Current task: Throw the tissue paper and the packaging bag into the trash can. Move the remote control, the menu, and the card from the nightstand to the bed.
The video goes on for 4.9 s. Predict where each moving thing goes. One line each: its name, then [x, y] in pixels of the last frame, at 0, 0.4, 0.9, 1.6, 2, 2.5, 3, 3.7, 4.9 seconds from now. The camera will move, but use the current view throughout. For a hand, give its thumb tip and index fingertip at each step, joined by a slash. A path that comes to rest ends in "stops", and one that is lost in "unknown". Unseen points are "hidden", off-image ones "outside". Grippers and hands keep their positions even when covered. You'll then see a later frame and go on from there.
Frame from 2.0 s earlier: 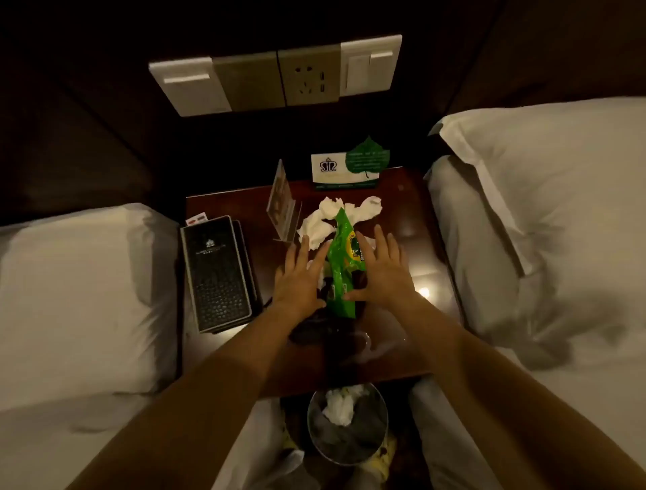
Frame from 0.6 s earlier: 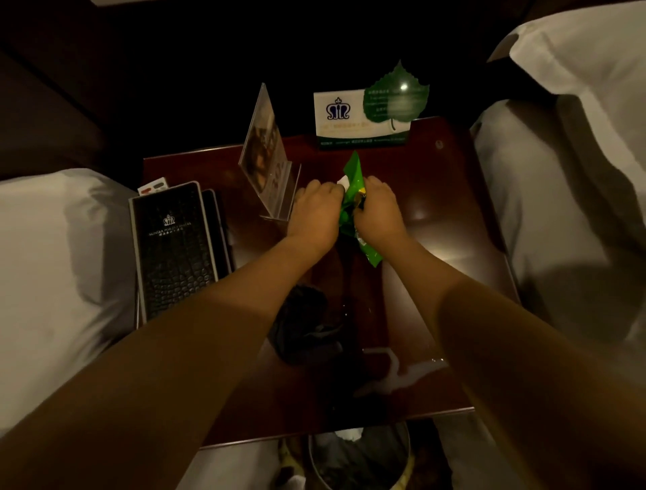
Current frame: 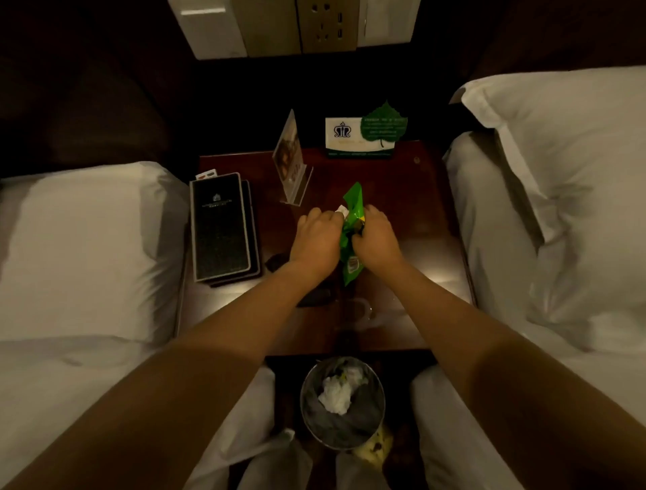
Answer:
green packaging bag with crumpled white tissues: [350, 232] [339, 337] [346, 403] [339, 392] [331, 389] stops
remote control in black leather holder: [221, 227] [221, 227] [221, 227] [221, 227] [221, 227] [221, 227] [230, 227] [241, 234] [68, 290]
left hand: [328, 232]/[336, 222] [319, 349]/[326, 324] [341, 422]/[338, 390] [330, 403]/[328, 369] [316, 400]/[319, 383] [278, 300]/[281, 295] [205, 224]/[178, 211] [196, 220]/[189, 227] [22, 289]/outside
right hand: [363, 235]/[352, 224] [356, 349]/[340, 337] [350, 410]/[344, 390] [339, 402]/[348, 371] [333, 406]/[342, 374] [310, 302]/[318, 294] [232, 224]/[254, 217] [211, 205]/[237, 204] [35, 268]/[60, 257]

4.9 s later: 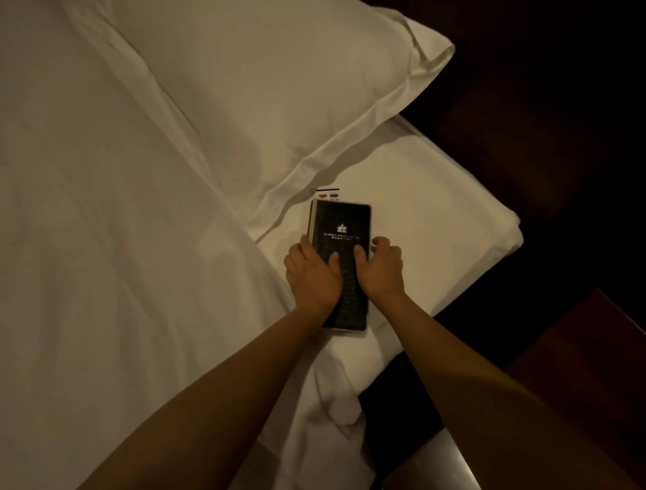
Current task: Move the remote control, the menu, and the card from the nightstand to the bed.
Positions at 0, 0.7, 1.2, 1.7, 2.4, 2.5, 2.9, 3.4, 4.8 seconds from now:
menu in clear acrylic stand: outside outside outside outside [487, 273] [460, 252] [425, 221] [423, 229] [423, 229]
left hand: [332, 252]/[303, 235] [559, 394]/[536, 352] outside outside [471, 286]/[474, 261] [443, 268]/[448, 247] [418, 239]/[403, 214] [459, 254]/[467, 219] outside
right hand: [357, 244]/[372, 242] [582, 425]/[620, 403] outside outside [516, 296]/[518, 265] [485, 275]/[490, 246] [441, 243]/[451, 225] [506, 255]/[529, 248] outside

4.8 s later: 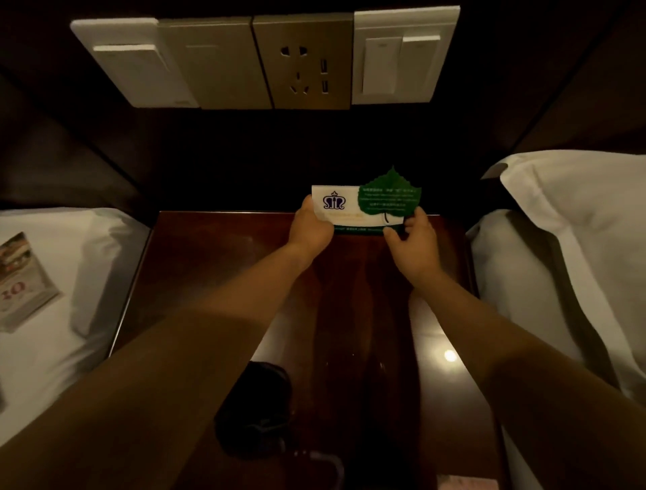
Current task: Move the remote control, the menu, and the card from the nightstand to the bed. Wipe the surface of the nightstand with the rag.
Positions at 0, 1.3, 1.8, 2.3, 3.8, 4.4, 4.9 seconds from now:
white card with green leaf: [363, 206] outside outside outside hidden hidden hidden
dark gray rag: [255, 408] [255, 408] [255, 408] [255, 408] [319, 305] [343, 227] [404, 227]
left hand: [325, 225]/[326, 202] outside outside outside [268, 279]/[268, 249] stops
right hand: [387, 228]/[403, 213] outside outside outside [308, 324]/[322, 292] [332, 241]/[347, 218] [380, 233]/[409, 219]

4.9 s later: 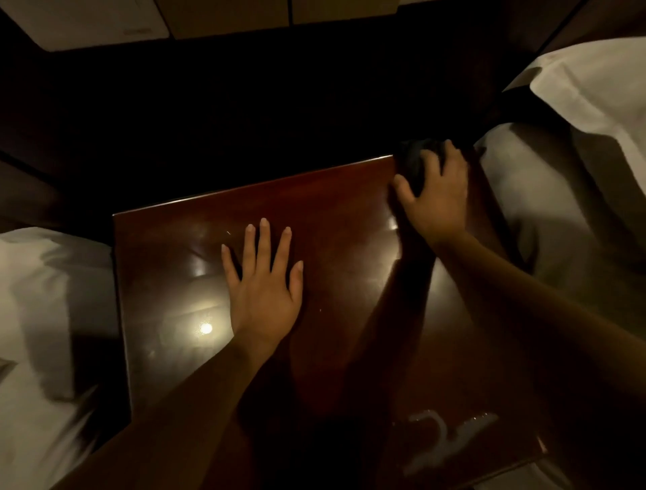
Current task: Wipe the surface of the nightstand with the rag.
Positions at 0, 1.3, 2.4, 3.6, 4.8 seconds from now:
dark gray rag: [424, 165] [362, 235] [330, 334] [508, 403] [371, 412]
left hand: [296, 263]/[281, 230] [289, 266]/[268, 231] [267, 416]/[237, 380] [273, 431]/[243, 393] [272, 430]/[242, 392]
right hand: [400, 177]/[424, 155] [348, 252]/[352, 222] [318, 351]/[315, 314] [496, 418]/[506, 384] [342, 420]/[357, 381]

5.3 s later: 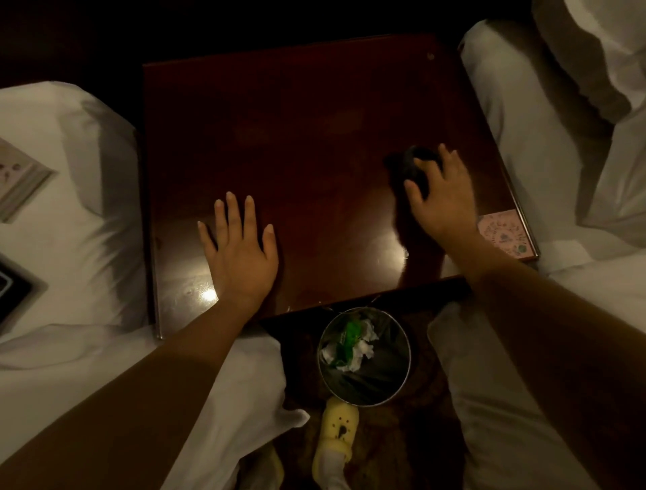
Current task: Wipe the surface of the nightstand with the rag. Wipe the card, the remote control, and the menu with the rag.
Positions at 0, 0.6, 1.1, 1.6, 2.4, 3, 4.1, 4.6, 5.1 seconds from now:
dark gray rag: [424, 171] [331, 191] [335, 237] [259, 172] [182, 80] [186, 179] outside outside outside
left hand: [266, 227]/[243, 197] [266, 227]/[243, 196] [229, 249]/[213, 221] [225, 249]/[212, 222] [229, 250]/[214, 221] [201, 240]/[181, 215] outside outside outside
right hand: [411, 181]/[420, 161] [313, 206]/[317, 178] [320, 257]/[330, 232] [249, 192]/[258, 166] [183, 97]/[179, 76] [191, 198]/[177, 174] outside outside outside

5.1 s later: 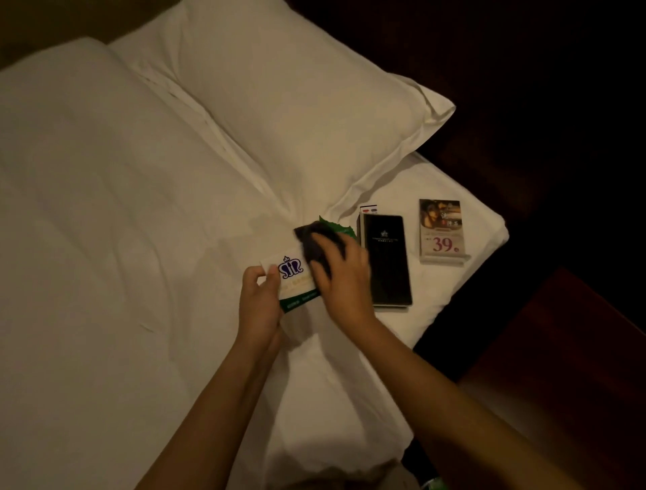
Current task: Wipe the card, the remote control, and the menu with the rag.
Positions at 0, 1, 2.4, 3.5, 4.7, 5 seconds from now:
remote control in black leather holder: [387, 259] [387, 259] [401, 261] [409, 272] [393, 250] [393, 250]
menu in clear acrylic stand: [442, 231] [442, 231] [442, 231] [442, 231] [443, 231] [476, 227]
white card with green leaf: [308, 271] [321, 316] [310, 310] stops
dark gray rag: [323, 245] [373, 286] [422, 279] [422, 241] [501, 250] [473, 241]
left hand: [272, 264]/[275, 274] [283, 309]/[289, 314] [398, 255]/[383, 265] [388, 255]/[390, 266] [432, 246]/[423, 243] [459, 250]/[467, 239]
right hand: [315, 260]/[319, 231] [371, 291]/[372, 269] [417, 287]/[421, 264] [417, 252]/[418, 230] [498, 254]/[504, 241] [468, 246]/[468, 224]

